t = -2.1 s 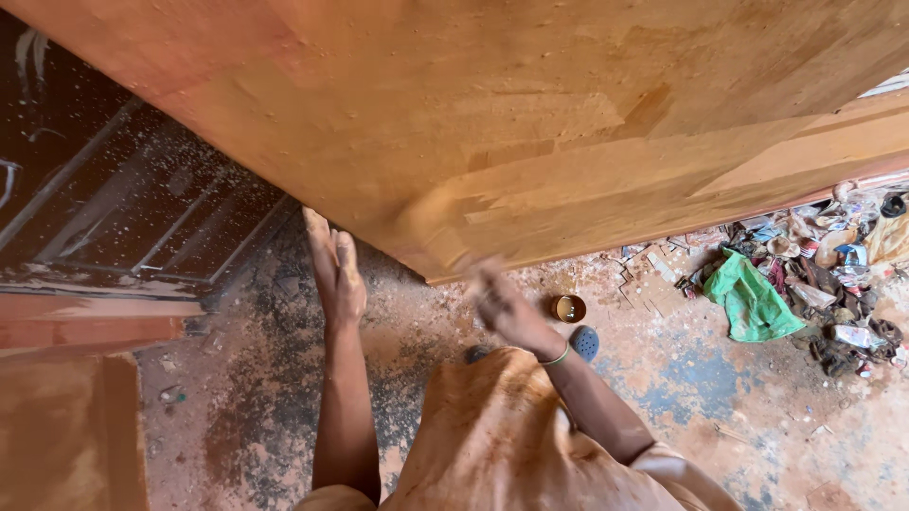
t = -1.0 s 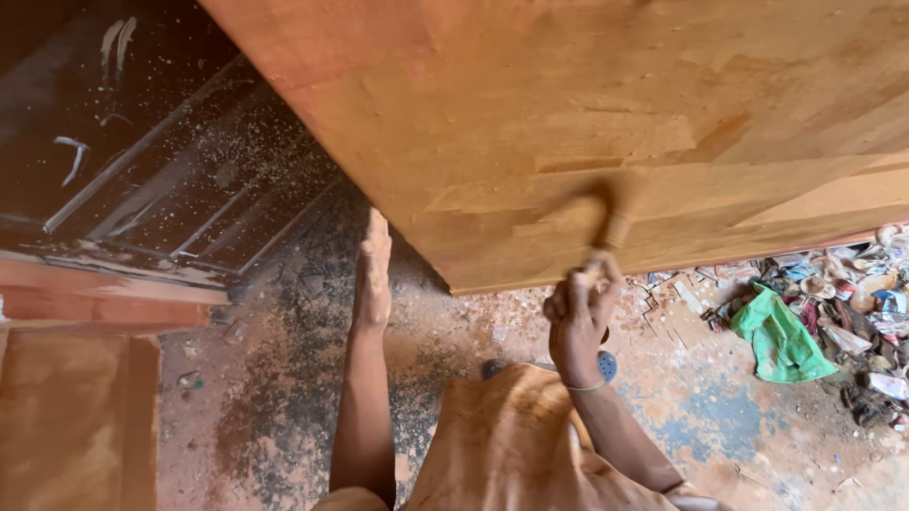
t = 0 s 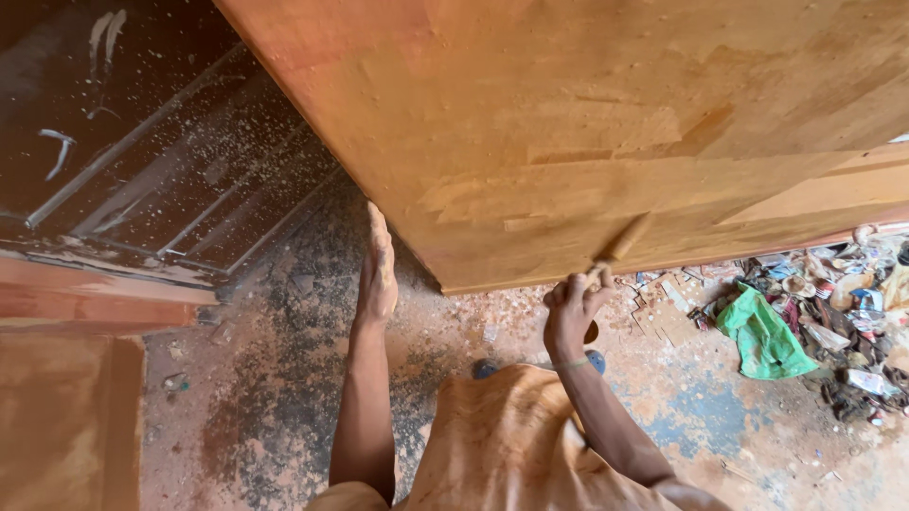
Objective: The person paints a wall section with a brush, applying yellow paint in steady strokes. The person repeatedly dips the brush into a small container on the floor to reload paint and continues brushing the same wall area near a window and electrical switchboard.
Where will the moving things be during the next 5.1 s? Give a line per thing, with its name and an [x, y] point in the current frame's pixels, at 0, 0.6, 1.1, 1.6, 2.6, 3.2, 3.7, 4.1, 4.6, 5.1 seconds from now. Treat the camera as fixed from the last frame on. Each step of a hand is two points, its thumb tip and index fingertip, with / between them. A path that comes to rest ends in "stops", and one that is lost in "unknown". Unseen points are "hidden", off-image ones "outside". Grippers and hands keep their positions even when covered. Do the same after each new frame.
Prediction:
flat paintbrush with yellow paint: [614, 253] [537, 249] [612, 235] [674, 240] [755, 213] [839, 194] [653, 219] [752, 182] [663, 191] [620, 221]
left hand: [377, 241]/[369, 204] [380, 237]/[361, 203] [396, 225]/[371, 200] [540, 209]/[502, 182] [706, 249]/[686, 225] [847, 227]/[845, 218] [726, 224]/[680, 210] [772, 241]/[748, 195] [709, 231]/[668, 199] [660, 250]/[620, 230]
right hand: [570, 273]/[572, 276] [557, 276]/[540, 278] [643, 280]/[635, 260] [740, 256]/[731, 240] [791, 234]/[795, 231] [867, 159]/outside [863, 170]/outside [865, 165]/outside [859, 171]/outside [858, 169]/outside

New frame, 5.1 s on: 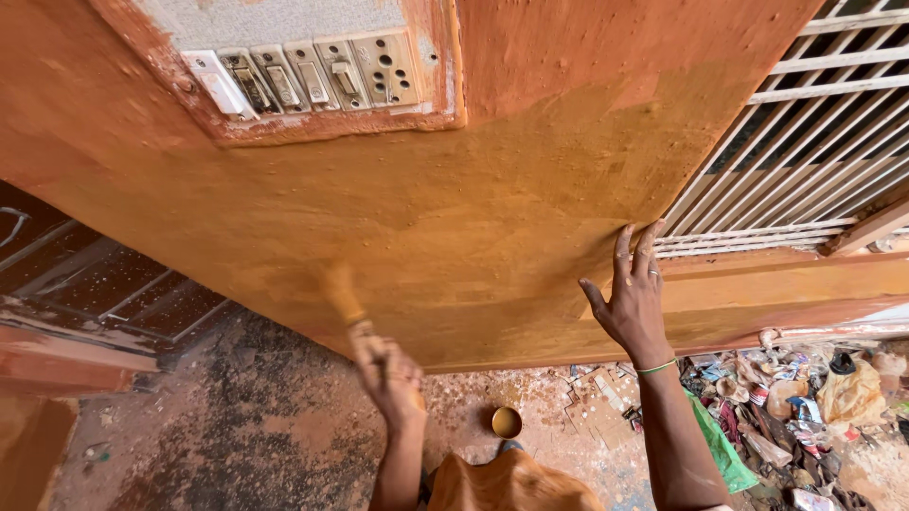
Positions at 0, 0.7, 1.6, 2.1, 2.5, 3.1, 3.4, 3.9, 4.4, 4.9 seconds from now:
flat paintbrush with yellow paint: [352, 314] [418, 301] [316, 341] [419, 297] [274, 335] [327, 313] [231, 314] [350, 315] [130, 309] [257, 303]
left hand: [388, 342]/[357, 322] [438, 344]/[420, 321] [362, 350]/[342, 338] [432, 346]/[421, 315] [309, 353]/[292, 336] [341, 368]/[326, 333] [265, 353]/[239, 330] [334, 363]/[343, 329] [184, 336]/[163, 314] [257, 345]/[266, 325]
right hand: [583, 280]/[630, 224] [578, 282]/[625, 225] [570, 284]/[624, 226] [568, 283]/[624, 225] [568, 281]/[622, 226] [451, 227]/[461, 184] [414, 205]/[422, 163] [410, 202]/[418, 163] [407, 202]/[417, 163] [403, 207]/[410, 167]

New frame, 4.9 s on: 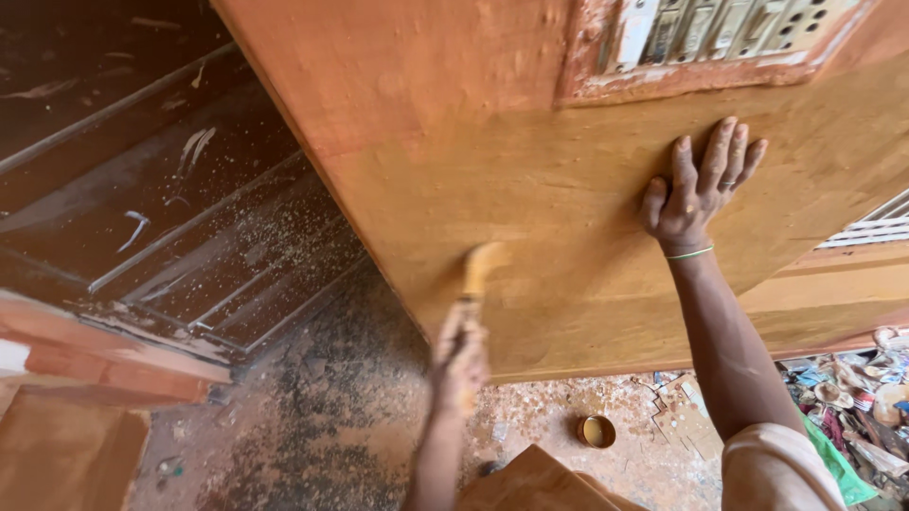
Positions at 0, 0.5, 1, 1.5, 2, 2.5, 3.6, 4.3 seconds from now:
flat paintbrush with yellow paint: [472, 287] [382, 261] [424, 322] [448, 271] [485, 293] [513, 286] [529, 330] [485, 278]
left hand: [477, 330]/[481, 309] [391, 322]/[376, 289] [420, 350]/[419, 326] [446, 325]/[442, 298] [489, 345]/[499, 323] [519, 332]/[526, 313] [538, 363]/[539, 340] [483, 337]/[493, 313]

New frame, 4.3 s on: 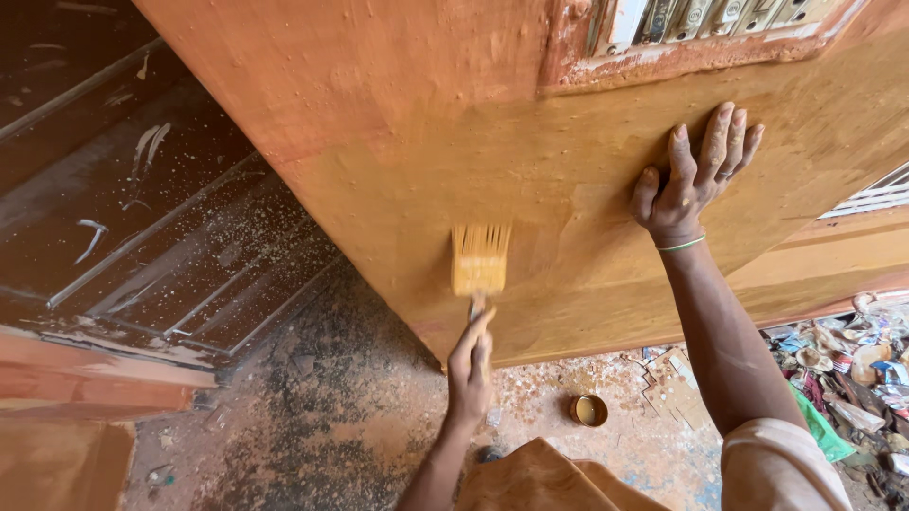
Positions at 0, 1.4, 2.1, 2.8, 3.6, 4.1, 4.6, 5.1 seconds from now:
flat paintbrush with yellow paint: [479, 277] [382, 373] [499, 319] [523, 321] [467, 322] [676, 305] [463, 335] [684, 275]
left hand: [481, 339]/[489, 313] [411, 409]/[390, 392] [501, 370]/[498, 352] [544, 376]/[532, 358] [510, 362]/[472, 343] [656, 358]/[638, 323] [520, 358]/[474, 348] [692, 345]/[669, 306]
right hand: [658, 167]/[681, 122] [659, 170]/[686, 126] [653, 172]/[681, 130] [651, 179]/[676, 139] [664, 179]/[677, 136] [790, 160]/[829, 113] [788, 165]/[822, 119] [825, 208]/[817, 180]

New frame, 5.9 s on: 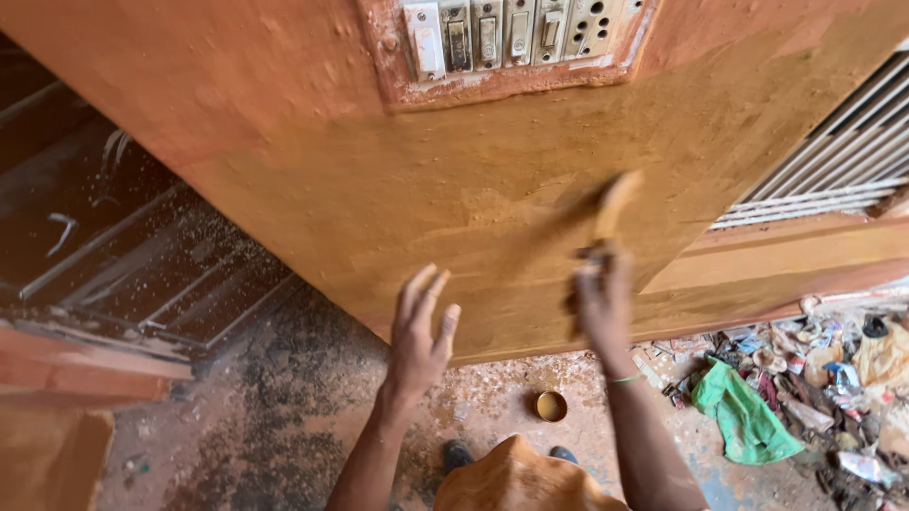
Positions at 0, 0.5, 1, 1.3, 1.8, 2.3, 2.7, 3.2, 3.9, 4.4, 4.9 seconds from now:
flat paintbrush with yellow paint: [604, 234] [656, 232] [521, 253] [790, 182] [611, 211] outside [554, 209] [778, 145] [663, 306] [856, 175] [728, 276]
left hand: [455, 307]/[443, 275] [436, 269]/[416, 226] [452, 247]/[417, 203] [487, 240]/[451, 196] [480, 229]/[440, 190] [472, 227]/[431, 185] [448, 222]/[406, 180] [448, 232]/[403, 188] [529, 248]/[490, 205] [531, 236]/[489, 200] [538, 234]/[495, 198]
right hand: [580, 266]/[583, 250] [656, 267]/[666, 252] [553, 282]/[545, 267] [801, 226]/[801, 205] [627, 270]/[624, 239] outside [569, 264]/[566, 224] [821, 204]/[795, 168] [658, 325]/[657, 304] [830, 240]/[846, 196] [723, 302]/[727, 284]

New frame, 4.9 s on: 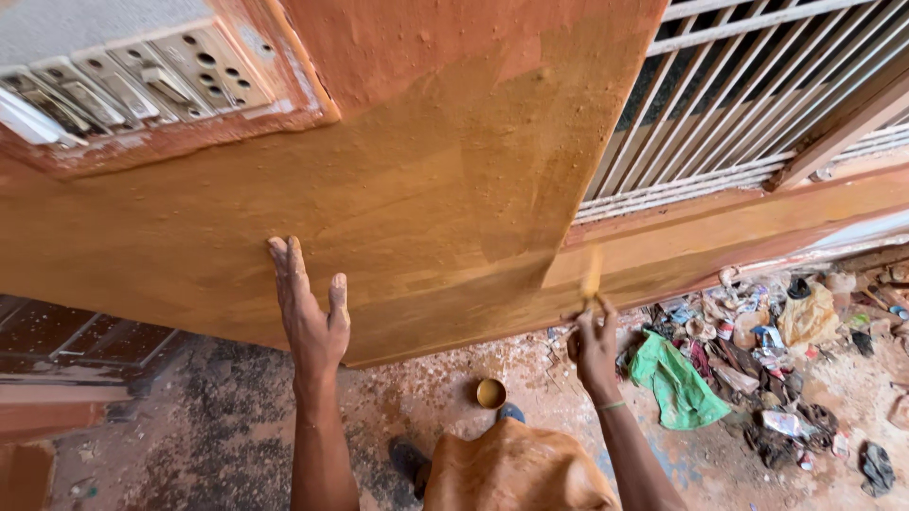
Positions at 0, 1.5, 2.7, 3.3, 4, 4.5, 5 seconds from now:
flat paintbrush with yellow paint: [589, 287] [596, 255] [515, 280] [599, 275] [534, 294] [467, 305] [647, 274]
left hand: [341, 271]/[290, 236] [350, 273]/[295, 234] [359, 276]/[297, 237] stops
right hand: [582, 315]/[591, 294] [591, 284]/[587, 281] [511, 309]/[511, 322] [576, 294]/[578, 290] [532, 320]/[535, 310] [470, 341]/[470, 326] [608, 297]/[626, 287]

